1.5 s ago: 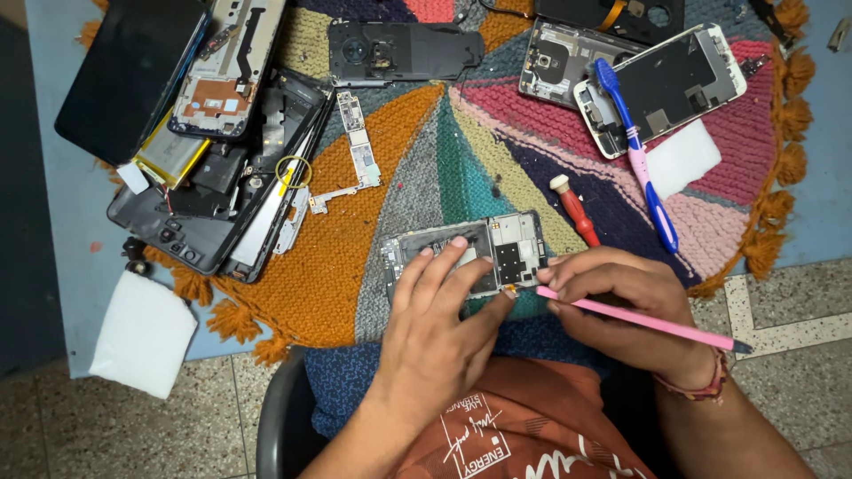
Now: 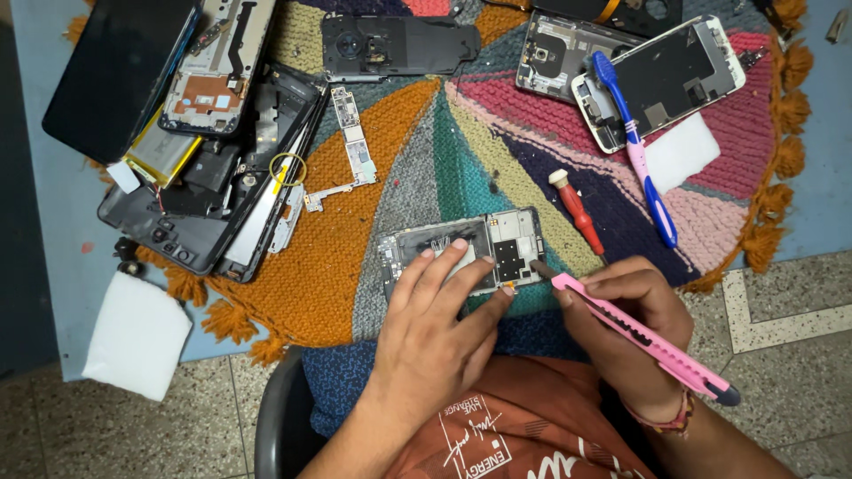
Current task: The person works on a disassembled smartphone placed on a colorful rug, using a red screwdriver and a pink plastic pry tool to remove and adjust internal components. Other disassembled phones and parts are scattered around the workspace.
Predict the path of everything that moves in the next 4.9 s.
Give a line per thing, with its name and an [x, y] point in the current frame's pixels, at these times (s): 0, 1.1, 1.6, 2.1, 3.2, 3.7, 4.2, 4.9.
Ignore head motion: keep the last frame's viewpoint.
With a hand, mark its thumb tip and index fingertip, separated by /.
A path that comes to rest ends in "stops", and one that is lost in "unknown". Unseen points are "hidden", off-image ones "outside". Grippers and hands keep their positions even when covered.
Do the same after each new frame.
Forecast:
pink utility knife: [634, 331] [605, 330] [607, 326] [611, 321] [611, 325] [619, 322] [610, 322] [603, 320]
left hand: [492, 323]/[507, 296] [498, 307]/[506, 271] stops
right hand: [564, 296]/[593, 290] [547, 304]/[559, 293] [547, 302]/[556, 292] [546, 298]/[558, 289] [550, 306]/[561, 295] [553, 308]/[563, 299] [547, 307]/[556, 299] [542, 304]/[551, 296]

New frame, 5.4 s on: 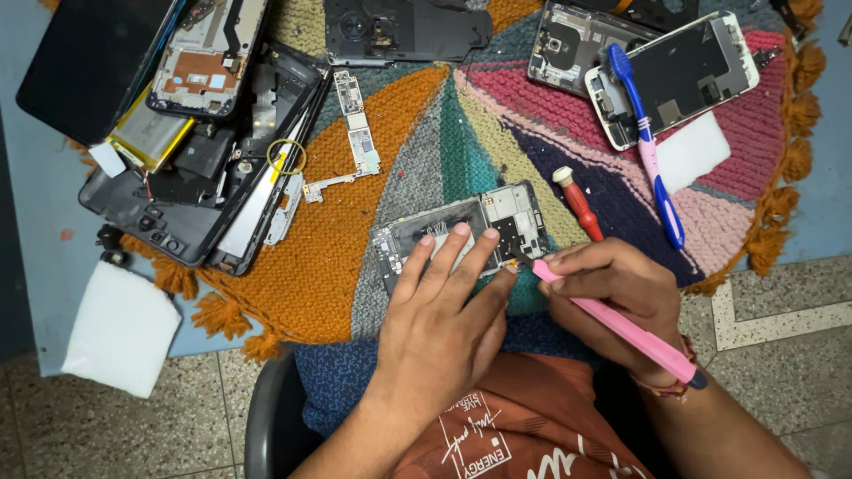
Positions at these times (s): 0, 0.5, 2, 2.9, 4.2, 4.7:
pink utility knife: [612, 321] [606, 324] [604, 314] [598, 308] [590, 306] [589, 304]
right hand: [545, 300]/[556, 289] [542, 299]/[550, 286] [550, 300]/[557, 283] [548, 295]/[556, 279] [542, 295]/[549, 276] [542, 291]/[548, 271]

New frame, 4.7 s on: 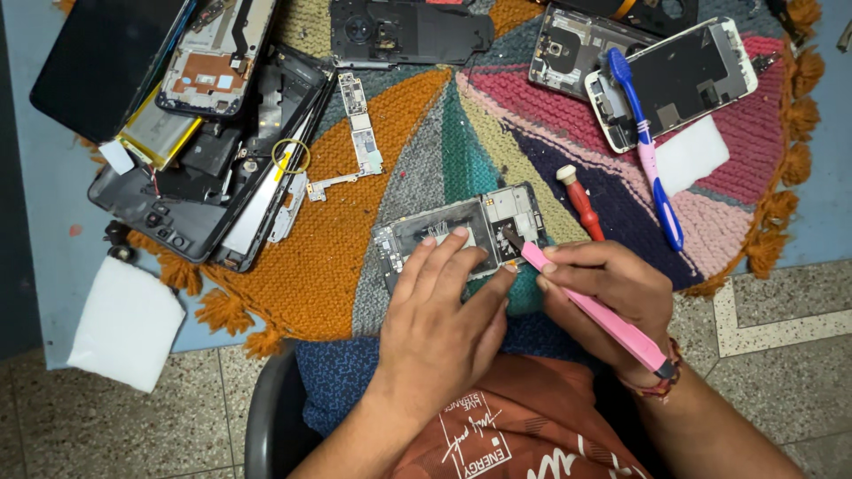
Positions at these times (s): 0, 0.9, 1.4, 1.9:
pink utility knife: [588, 303] [582, 305] [583, 313] [580, 319]

